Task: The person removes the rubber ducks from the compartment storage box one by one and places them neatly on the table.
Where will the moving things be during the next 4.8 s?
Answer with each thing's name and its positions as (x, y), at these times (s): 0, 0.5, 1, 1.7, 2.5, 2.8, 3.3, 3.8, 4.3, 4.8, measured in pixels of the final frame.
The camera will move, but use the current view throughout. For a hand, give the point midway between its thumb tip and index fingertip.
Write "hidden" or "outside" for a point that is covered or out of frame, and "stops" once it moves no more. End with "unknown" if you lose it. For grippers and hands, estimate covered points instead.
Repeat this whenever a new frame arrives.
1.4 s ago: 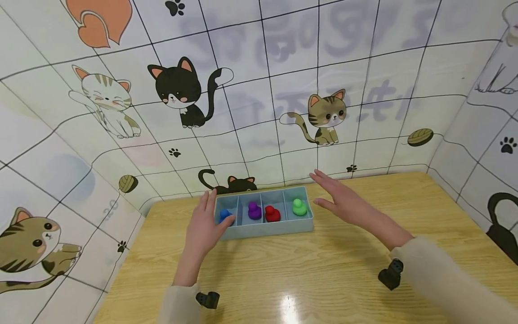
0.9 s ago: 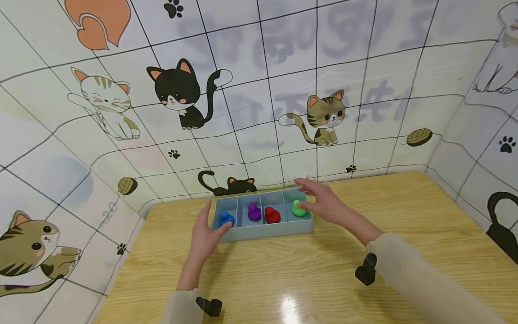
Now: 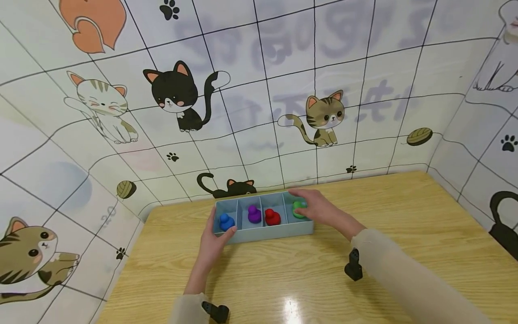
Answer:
green rubber duck: (299, 210) (299, 210) (299, 210) (304, 210) (303, 211) (303, 206) (305, 202) (319, 198) (332, 209) (330, 211)
right hand: (295, 202) (297, 202) (303, 204) (303, 206) (302, 207) (303, 203) (306, 198) (321, 195) (334, 206) (329, 207)

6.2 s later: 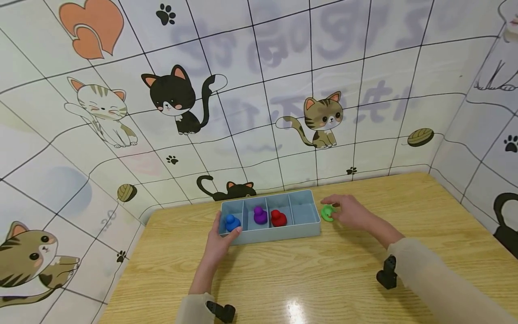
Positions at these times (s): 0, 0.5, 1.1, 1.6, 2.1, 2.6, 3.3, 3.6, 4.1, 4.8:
red rubber duck: (278, 219) (278, 219) (278, 219) (278, 219) (278, 219) (275, 217) (277, 208) (286, 203) (307, 200) (344, 204)
right hand: (329, 208) (298, 198) (274, 207) (274, 206) (275, 210) (275, 215) (277, 205) (288, 200) (311, 198) (345, 203)

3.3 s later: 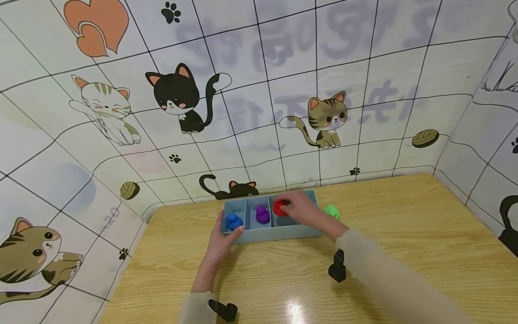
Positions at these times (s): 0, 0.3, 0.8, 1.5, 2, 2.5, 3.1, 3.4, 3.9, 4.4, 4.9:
red rubber duck: (280, 208) (289, 203) (311, 200) (347, 205) (351, 210) stops
right hand: (280, 205) (291, 200) (314, 198) (348, 204) (353, 210) (353, 205) (354, 207) (355, 209) (355, 208) (339, 202) (316, 199)

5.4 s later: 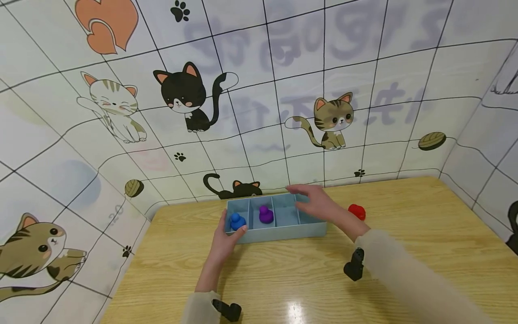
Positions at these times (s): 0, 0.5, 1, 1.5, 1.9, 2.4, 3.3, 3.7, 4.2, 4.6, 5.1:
purple rubber duck: (266, 215) (266, 215) (266, 215) (260, 218) (259, 217) (259, 217) (260, 212) (264, 207) (279, 204) (306, 199) (335, 199)
right hand: (295, 196) (268, 202) (263, 207) (258, 211) (258, 213) (260, 212) (258, 209) (263, 204) (281, 200) (310, 196) (340, 197)

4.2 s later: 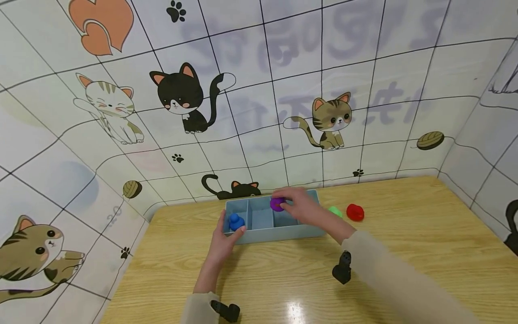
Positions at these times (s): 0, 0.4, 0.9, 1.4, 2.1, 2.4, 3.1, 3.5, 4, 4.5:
purple rubber duck: (278, 204) (304, 200) (333, 200) (362, 196) (376, 203) (376, 209) stops
right hand: (280, 201) (309, 197) (338, 197) (367, 194) (381, 201) (381, 208) (380, 207) (383, 208) (364, 194) (327, 189)

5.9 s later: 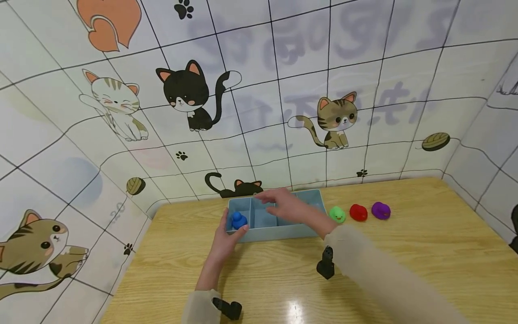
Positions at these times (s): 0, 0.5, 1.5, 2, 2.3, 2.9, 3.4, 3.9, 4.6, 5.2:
blue rubber duck: (239, 221) (239, 221) (236, 220) (238, 221) (239, 222) (238, 223) (237, 222) (238, 216) (245, 212) (256, 207)
right hand: (263, 204) (246, 209) (237, 214) (239, 218) (239, 220) (239, 222) (238, 220) (240, 213) (248, 211) (257, 208)

